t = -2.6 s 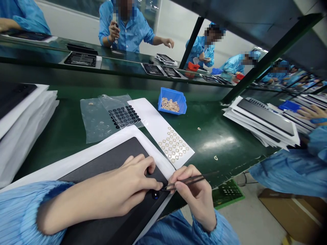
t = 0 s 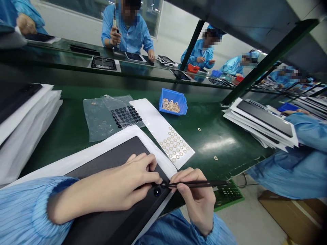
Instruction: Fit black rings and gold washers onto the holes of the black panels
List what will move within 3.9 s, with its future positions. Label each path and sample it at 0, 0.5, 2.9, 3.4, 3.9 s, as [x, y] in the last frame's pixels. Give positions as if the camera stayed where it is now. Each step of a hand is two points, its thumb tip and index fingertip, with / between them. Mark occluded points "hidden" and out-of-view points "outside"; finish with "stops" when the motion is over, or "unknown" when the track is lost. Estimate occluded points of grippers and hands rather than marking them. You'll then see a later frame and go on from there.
black tweezers: [197, 184] [121, 105] [184, 107] [182, 129] [186, 133]
black panel with white liner: [107, 193] [107, 193] hidden outside outside
left hand: [147, 183]/[159, 190] [132, 179]/[141, 179] unknown
right hand: [180, 182]/[182, 184] [109, 111]/[115, 114] [174, 98]/[171, 116] [171, 126]/[176, 131] [178, 130]/[179, 137]

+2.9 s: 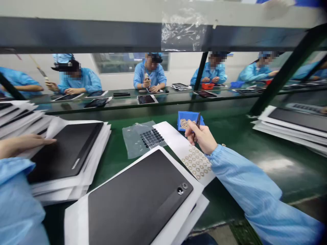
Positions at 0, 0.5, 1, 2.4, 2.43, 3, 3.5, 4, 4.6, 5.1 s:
black tweezers: [197, 127] [202, 146] [204, 149] [212, 177] [212, 177] [213, 180] [213, 186] [198, 116] [152, 138] [151, 137]
clear plastic sheet of black rings: [143, 138] [143, 138] [143, 138] [143, 138] [143, 138] [143, 138] [143, 138] [143, 138] [142, 138] [143, 129]
right hand: [188, 121]/[188, 135] [191, 144]/[196, 148] [195, 146]/[199, 153] [199, 173]/[201, 181] [199, 174]/[201, 181] [204, 175]/[202, 181] [203, 184]/[201, 191] [192, 114]/[195, 116] [148, 143]/[154, 144] [149, 141]/[150, 144]

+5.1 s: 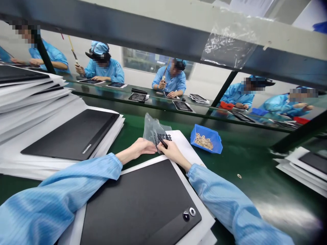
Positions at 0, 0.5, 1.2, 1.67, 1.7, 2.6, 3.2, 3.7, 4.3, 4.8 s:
black tweezers: [162, 142] [163, 142] [191, 160] [208, 200] [208, 199] [203, 196] [203, 189] [206, 192] [201, 192] [202, 184]
clear plastic sheet of black rings: [155, 131] [157, 130] [157, 140] stops
black ring: hidden hidden [181, 173] [194, 212] stops
left hand: [157, 141]/[157, 143] [156, 140]/[156, 141] [146, 150]/[139, 150] [179, 198]/[178, 203] [178, 198]/[178, 203] [179, 196]/[178, 203] [164, 168]/[161, 163] stops
right hand: [159, 146]/[160, 149] [158, 146]/[158, 148] [181, 171]/[185, 174] [196, 212]/[200, 216] [196, 212]/[200, 215] [192, 208]/[199, 211] [195, 194]/[200, 201] [195, 197]/[201, 199] [191, 199]/[197, 202] [193, 186]/[194, 190]

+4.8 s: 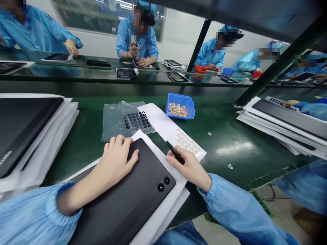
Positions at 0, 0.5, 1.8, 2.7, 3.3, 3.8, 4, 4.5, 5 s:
black tweezers: [175, 153] [168, 152] [193, 123] [189, 137] [191, 165] [191, 166] [191, 166] [194, 170] [199, 173]
black panel with white liner: [117, 194] [115, 198] outside [53, 110] stops
left hand: [136, 149]/[132, 143] [137, 144]/[128, 144] outside [168, 150]/[169, 149] [150, 204]/[168, 194] [148, 197]/[170, 190] [148, 198]/[169, 191] [152, 199]/[170, 185] [159, 195]/[171, 184]
right hand: [167, 157]/[169, 160] [162, 153]/[171, 161] [191, 109]/[185, 127] [180, 134]/[182, 139] [183, 161]/[182, 169] [182, 163]/[182, 171] [182, 162]/[181, 171] [180, 168]/[180, 174] [186, 171]/[185, 174]

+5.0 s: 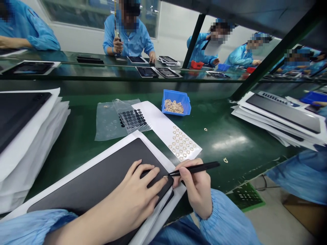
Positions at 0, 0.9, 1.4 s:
black tweezers: [194, 169] [202, 107] [162, 79]
left hand: [155, 193]/[167, 182] [154, 191]/[161, 182] [155, 196]/[158, 186]
right hand: [182, 167]/[181, 170] [192, 105]/[193, 107] [161, 85]/[161, 90]

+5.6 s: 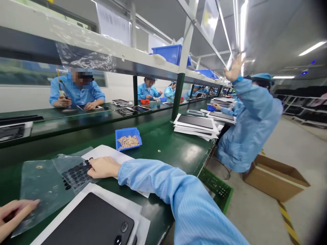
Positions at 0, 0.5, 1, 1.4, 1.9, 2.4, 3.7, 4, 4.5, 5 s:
black tweezers: hidden [90, 166] [76, 173] [77, 173] [75, 174] [83, 169] [125, 210] [143, 184] [141, 199] [140, 185]
clear plastic sheet of black rings: [57, 182] [61, 180] [53, 176] [56, 174] [56, 175] [52, 187] [56, 186] stops
black ring: hidden hidden hidden hidden hidden [80, 189] [127, 228] [126, 228] [123, 230] [122, 230]
right hand: [88, 172]/[91, 168] [85, 171]/[87, 166] [72, 177]/[78, 181] [72, 182]/[75, 184] [75, 182]/[79, 184] [77, 187]/[86, 186] [125, 226]/[134, 217] [133, 189]/[135, 212] [133, 214]/[134, 211] [129, 194]/[132, 198]

